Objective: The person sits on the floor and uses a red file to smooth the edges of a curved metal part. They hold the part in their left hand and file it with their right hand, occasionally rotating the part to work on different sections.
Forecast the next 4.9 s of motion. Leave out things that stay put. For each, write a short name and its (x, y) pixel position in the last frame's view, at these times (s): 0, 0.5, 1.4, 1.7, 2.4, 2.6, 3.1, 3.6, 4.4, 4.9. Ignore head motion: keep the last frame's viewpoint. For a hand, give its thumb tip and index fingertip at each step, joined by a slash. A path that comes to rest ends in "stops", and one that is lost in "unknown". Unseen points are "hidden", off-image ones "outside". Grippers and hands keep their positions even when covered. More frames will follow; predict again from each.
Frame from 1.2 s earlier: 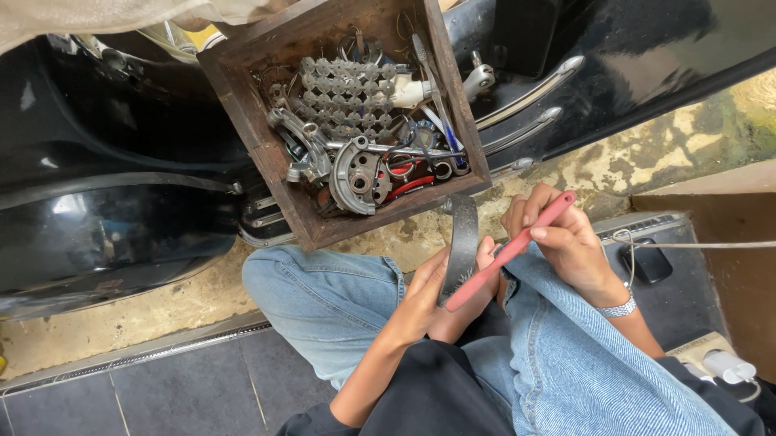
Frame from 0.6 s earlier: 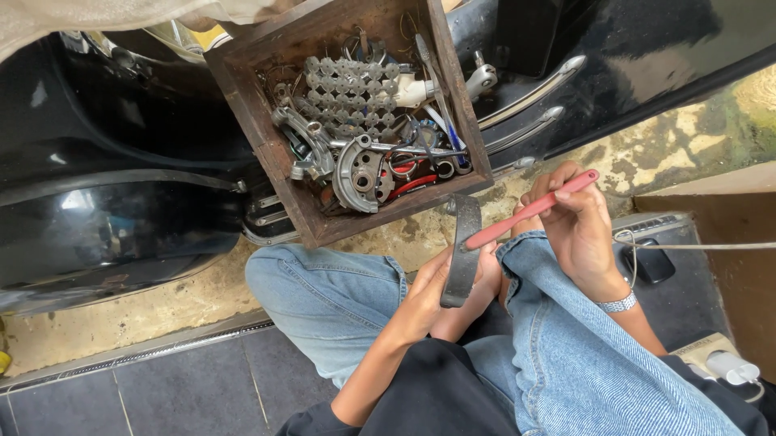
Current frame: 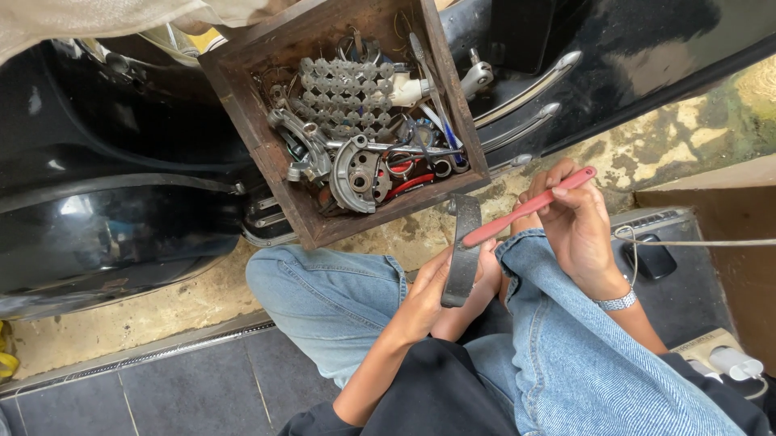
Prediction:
red-handled brush (file): (529, 207) (513, 238) (507, 233) (516, 202) (492, 256) (497, 261) (522, 234) (528, 197) (521, 192) (497, 246)
curved metal brake shoe: (464, 249) (465, 245) (467, 241) (467, 244) (474, 241) (476, 244) (480, 248) (481, 253) (466, 256) (456, 244)
left hand: (454, 259)/(488, 244) (450, 249)/(485, 255) (445, 254)/(473, 245) (446, 253)/(474, 244) (454, 256)/(484, 245) (458, 258)/(489, 247) (456, 262)/(483, 251) (461, 259)/(492, 250) (457, 246)/(488, 256) (447, 238)/(467, 256)
right hand: (558, 191)/(554, 186) (538, 217)/(532, 211) (529, 213)/(525, 212) (541, 189)/(541, 187) (507, 236)/(505, 233) (507, 241)/(506, 238) (542, 212)/(540, 212) (552, 183)/(551, 181) (550, 179)/(549, 184) (517, 235)/(511, 231)

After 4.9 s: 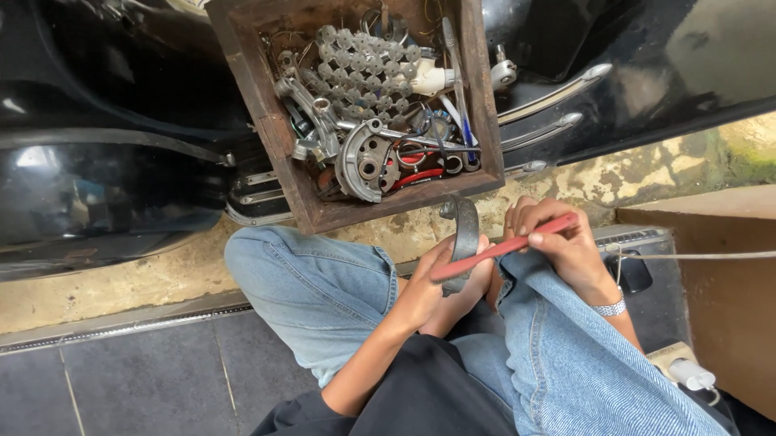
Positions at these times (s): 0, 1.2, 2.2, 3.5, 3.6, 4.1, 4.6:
red-handled brush (file): (504, 247) (508, 198) (524, 254) (540, 217) (544, 228) (551, 240) (528, 252)
curved metal brake shoe: (466, 241) (487, 248) (483, 246) (493, 256) (492, 255) (481, 246) (482, 245)
left hand: (457, 234)/(476, 254) (462, 255)/(488, 251) (465, 252)/(488, 250) (473, 262)/(497, 257) (469, 260)/(493, 256) (462, 254)/(491, 250) (458, 256)/(486, 250)
right hand: (528, 238)/(520, 233) (541, 185)/(529, 192) (563, 233)/(543, 238) (573, 197)/(565, 207) (583, 202)/(569, 212) (575, 212)/(559, 223) (558, 222)/(543, 248)

